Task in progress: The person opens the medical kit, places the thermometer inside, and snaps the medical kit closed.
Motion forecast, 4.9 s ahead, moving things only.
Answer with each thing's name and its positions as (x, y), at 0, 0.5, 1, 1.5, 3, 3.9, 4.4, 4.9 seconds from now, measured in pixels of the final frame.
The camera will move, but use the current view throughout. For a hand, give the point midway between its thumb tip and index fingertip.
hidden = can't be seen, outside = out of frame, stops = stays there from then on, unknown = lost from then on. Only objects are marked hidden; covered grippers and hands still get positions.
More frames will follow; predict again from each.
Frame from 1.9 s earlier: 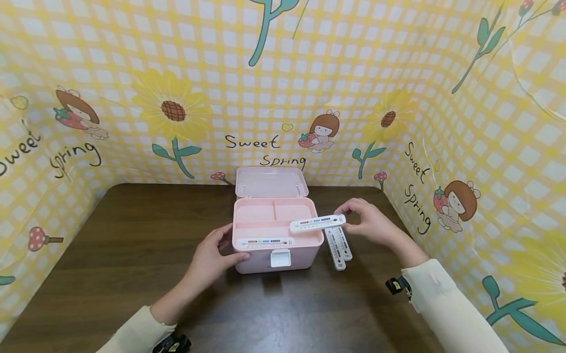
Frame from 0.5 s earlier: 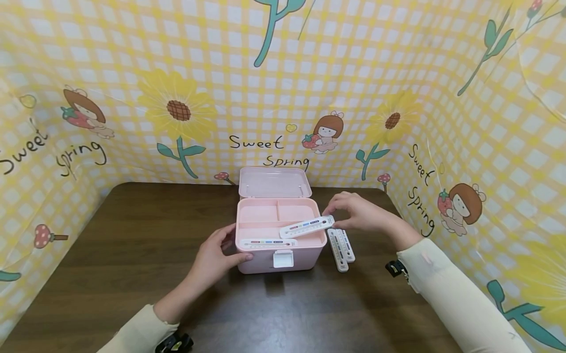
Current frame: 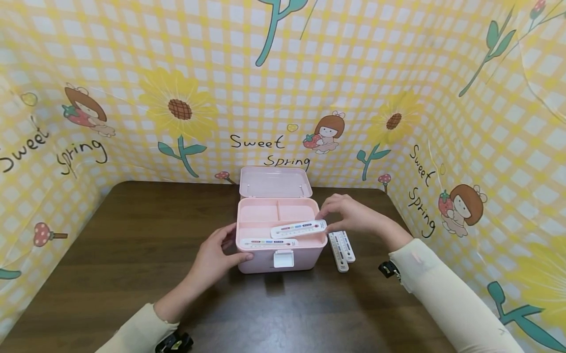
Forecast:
thermometer in white case: (298, 229) (287, 232) (283, 232) (278, 232) (269, 234) stops
right hand: (310, 226) (301, 229) (296, 231) (290, 232) (283, 233) (308, 224) (329, 226) (331, 235)

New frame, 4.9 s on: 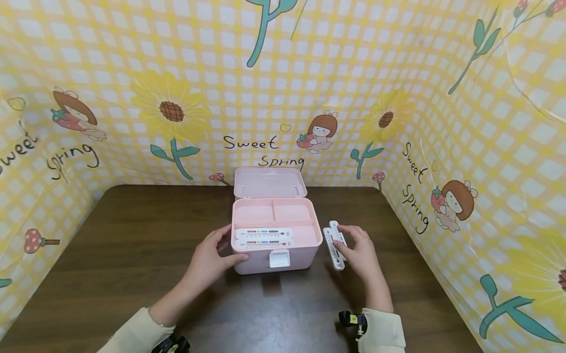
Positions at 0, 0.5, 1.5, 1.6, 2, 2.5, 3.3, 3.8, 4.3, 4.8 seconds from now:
thermometer in white case: (338, 233) (339, 239) (340, 238) (340, 239) (339, 237) (340, 236) (348, 227) (359, 219) (356, 212) (330, 211)
right hand: (326, 233) (328, 247) (334, 255) (335, 255) (335, 256) (338, 253) (348, 243) (360, 235) (361, 225) (346, 216)

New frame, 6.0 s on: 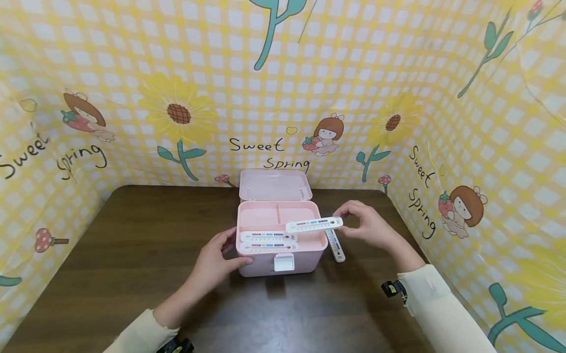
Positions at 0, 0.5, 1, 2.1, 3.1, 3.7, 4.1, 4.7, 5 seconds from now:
thermometer in white case: (314, 225) (310, 228) (303, 230) (288, 232) (274, 235) (269, 234) stops
right hand: (327, 223) (323, 224) (315, 227) (301, 230) (288, 236) (283, 236) (285, 235) (305, 222) (318, 221)

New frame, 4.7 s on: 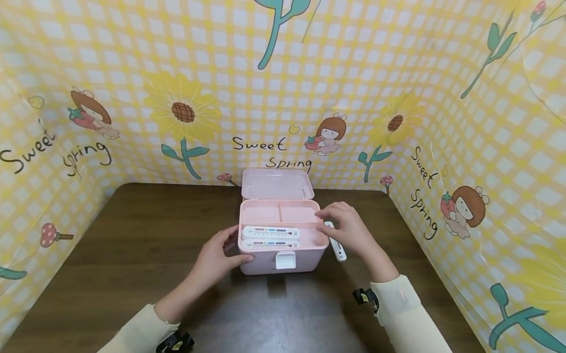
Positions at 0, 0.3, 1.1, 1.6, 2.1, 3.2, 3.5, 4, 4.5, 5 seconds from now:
thermometer in white case: (336, 243) (336, 243) (336, 243) (338, 242) (338, 241) (338, 243) (339, 237) (353, 231) (357, 222) (344, 225)
right hand: (307, 221) (320, 220) (334, 236) (334, 246) (331, 252) (333, 253) (337, 249) (356, 245) (364, 235) (354, 232)

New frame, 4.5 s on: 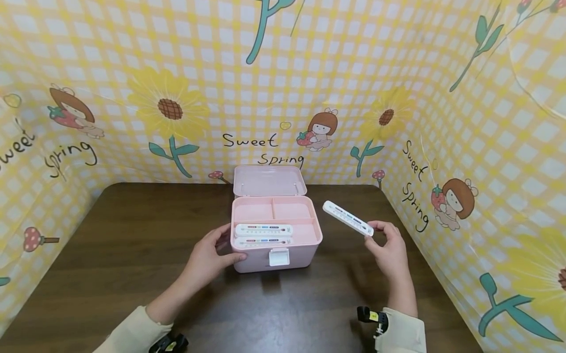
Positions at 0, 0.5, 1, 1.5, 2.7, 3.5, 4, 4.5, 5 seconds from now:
thermometer in white case: (348, 219) (336, 222) (318, 229) (309, 234) (292, 236) (281, 238) (280, 237) (285, 238) (276, 239)
right hand: (357, 230) (347, 228) (331, 227) (321, 230) (306, 234) (296, 235) (295, 235) (300, 234) (291, 234)

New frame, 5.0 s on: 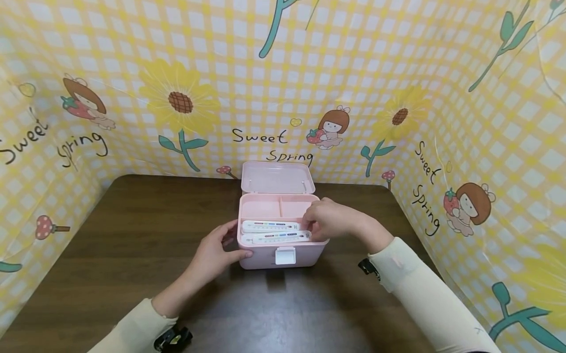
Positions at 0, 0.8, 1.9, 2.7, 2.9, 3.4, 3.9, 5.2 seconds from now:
thermometer in white case: (282, 237) (272, 237) stops
left hand: (239, 235) (240, 235) (236, 235) (231, 193) (235, 189) (234, 190) (235, 188) (236, 185)
right hand: (299, 233) (290, 234) (301, 221) (311, 192) (309, 189) (305, 191) stops

